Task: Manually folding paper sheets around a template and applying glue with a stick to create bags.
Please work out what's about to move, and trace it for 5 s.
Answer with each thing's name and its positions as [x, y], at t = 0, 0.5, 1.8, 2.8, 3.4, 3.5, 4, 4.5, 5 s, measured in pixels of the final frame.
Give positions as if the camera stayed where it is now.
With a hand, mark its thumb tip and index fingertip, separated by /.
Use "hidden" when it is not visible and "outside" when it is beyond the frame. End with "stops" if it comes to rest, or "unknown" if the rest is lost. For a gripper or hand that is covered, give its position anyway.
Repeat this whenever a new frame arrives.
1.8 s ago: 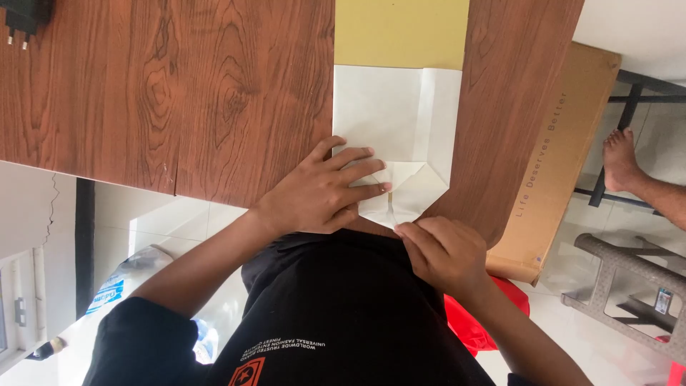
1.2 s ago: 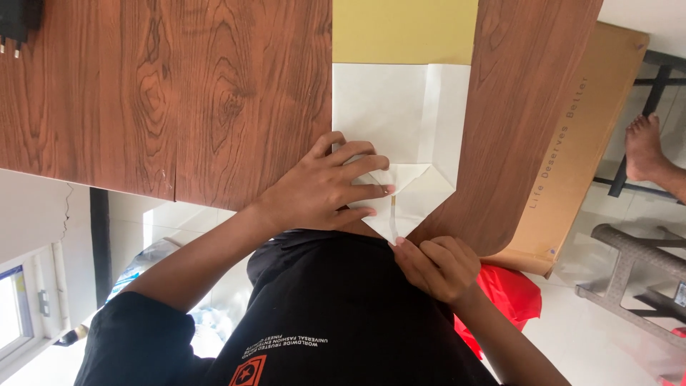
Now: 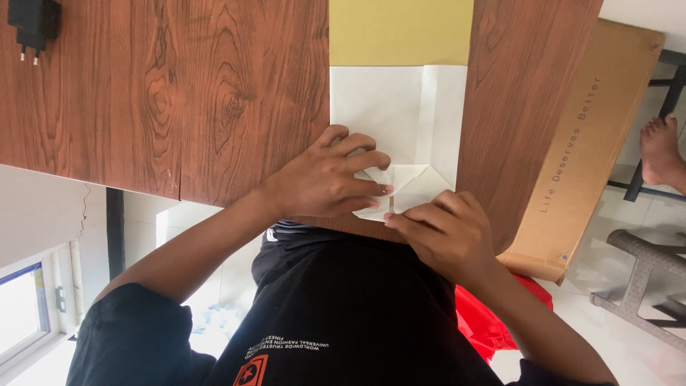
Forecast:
left hand: [375, 203]/[379, 192] [365, 209]/[380, 192] [383, 201]/[378, 182] [381, 208]/[385, 187] [384, 216]/[385, 188] [386, 210]/[383, 188] [375, 213]/[383, 190] [385, 195]/[395, 155] [386, 216]/[386, 203]
right hand: [394, 214]/[393, 219] [395, 216]/[395, 221] [392, 179]/[394, 185] [403, 186]/[420, 160] [400, 207]/[416, 151] [396, 192]/[415, 148] [408, 208]/[415, 155] [411, 195]/[413, 162] [416, 200]/[418, 214]

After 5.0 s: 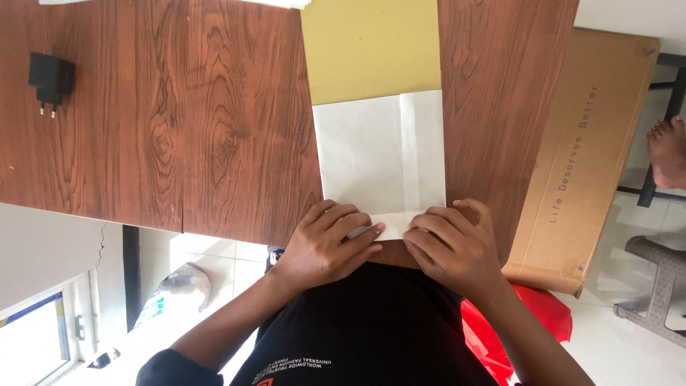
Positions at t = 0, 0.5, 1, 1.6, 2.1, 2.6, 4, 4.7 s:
yellow cardboard template: [376, 86] [376, 89] [378, 86] [378, 89] [390, 116] [208, 161] [303, 179] [309, 162]
folded white paper bag: [382, 168] [381, 168] [381, 166] [383, 172] [402, 209] [324, 195] [643, 157] [439, 115]
left hand: [380, 243]/[379, 231] [379, 255]/[377, 236] [384, 261]/[384, 236] [369, 252]/[375, 241] [318, 256]/[315, 232] [168, 196]/[162, 182] [247, 162]/[231, 150] [381, 282]/[370, 267]
right hand: [407, 226]/[409, 241] [404, 252]/[404, 249] [403, 258]/[394, 238] [430, 223]/[450, 208] [451, 263]/[481, 257] [391, 255]/[394, 242] [603, 243]/[613, 223] [425, 237]/[421, 260]

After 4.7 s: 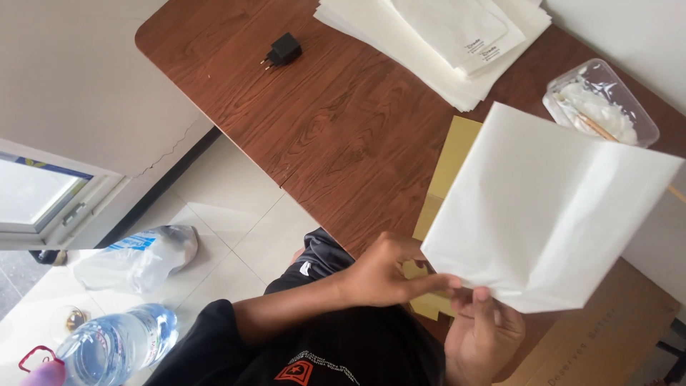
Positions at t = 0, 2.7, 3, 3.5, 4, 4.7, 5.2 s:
folded white paper bag: [544, 209] outside outside stops
bundle of printed white paper bags: [456, 24] [456, 24] [456, 24] [440, 9] [437, 13] [437, 9] outside
left hand: [455, 287]/[445, 277] outside [406, 69]/[401, 57] [412, 86]/[412, 63] [413, 82]/[413, 67] [414, 83]/[417, 68] [415, 89]/[418, 69]

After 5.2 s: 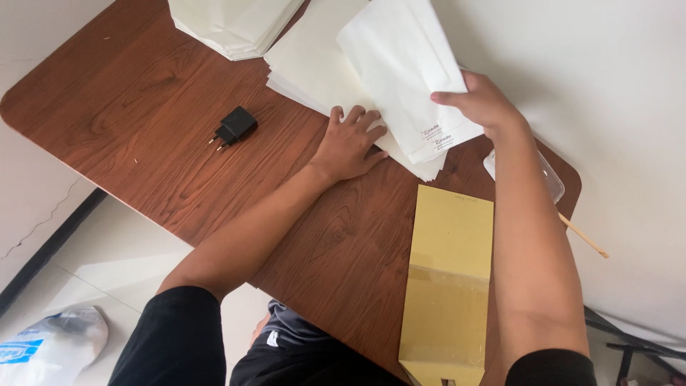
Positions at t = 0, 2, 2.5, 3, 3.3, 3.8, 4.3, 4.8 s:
bundle of printed white paper bags: [409, 75] hidden hidden hidden [506, 283] [505, 204] [376, 59] [386, 62]
white paper sheet: hidden [411, 134] [437, 269] [355, 216] stops
left hand: [382, 154]/[381, 133] [490, 236]/[502, 232] outside/[497, 376] [456, 336]/[501, 284] [488, 317]/[482, 263] [493, 210]/[487, 178] [366, 47]/[355, 42] [398, 75]/[364, 73]

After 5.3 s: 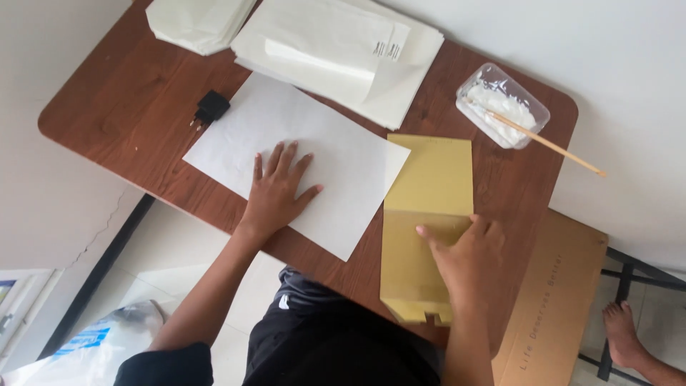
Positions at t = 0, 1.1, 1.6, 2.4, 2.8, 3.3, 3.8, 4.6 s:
yellow cardboard template: [428, 220] outside outside [502, 251] [455, 185] [391, 134] [405, 128] [449, 138]
white paper sheet: [297, 163] [312, 211] [348, 221] [368, 234] [367, 229] [349, 213] [354, 212] [352, 229]
left hand: [321, 189]/[312, 159] [381, 260]/[387, 229] [401, 269]/[414, 235] [321, 240]/[309, 208] [314, 243]/[306, 201] [314, 235]/[297, 194] [314, 236]/[299, 192] [283, 259]/[285, 284]
right hand: [425, 228]/[473, 224] [626, 356]/[655, 329] [513, 271]/[530, 246] [469, 216]/[501, 186] [474, 224]/[492, 193] [456, 211]/[465, 197] [443, 219]/[452, 206] [444, 223]/[453, 203]

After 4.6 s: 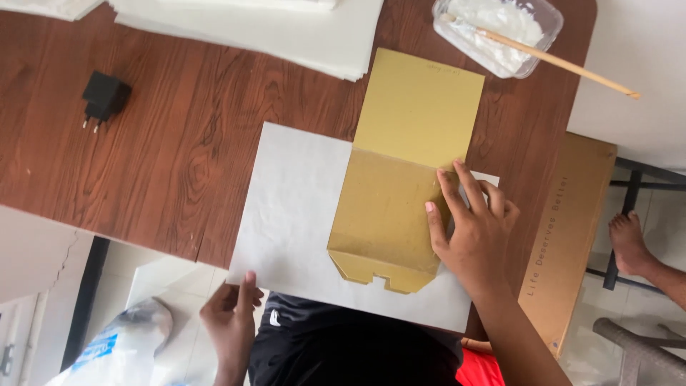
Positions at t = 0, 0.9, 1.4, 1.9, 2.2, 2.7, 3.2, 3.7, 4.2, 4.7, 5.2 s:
yellow cardboard template: [405, 168] [412, 169] [422, 148] [428, 148] [421, 146] stops
white paper sheet: [324, 223] [336, 242] [396, 238] [400, 238] [404, 245] [396, 241] [402, 240] stops
left hand: [249, 275]/[258, 301] [278, 317]/[278, 307] [405, 329]/[389, 322] [424, 337]/[408, 317] [396, 253]/[406, 244] [379, 236]/[389, 195] [382, 251]/[392, 194] [383, 253]/[395, 190] [385, 269]/[396, 191] [386, 275]/[397, 194] [386, 279]/[398, 197]
right hand: [432, 202]/[440, 176] [441, 196]/[450, 173] [446, 197]/[457, 171] [440, 208]/[438, 190] [436, 210]/[431, 193] [446, 186]/[438, 159] [436, 141]/[418, 123] [433, 141]/[417, 124] [432, 143]/[419, 122] [439, 137]/[421, 120] [435, 133]/[423, 118]

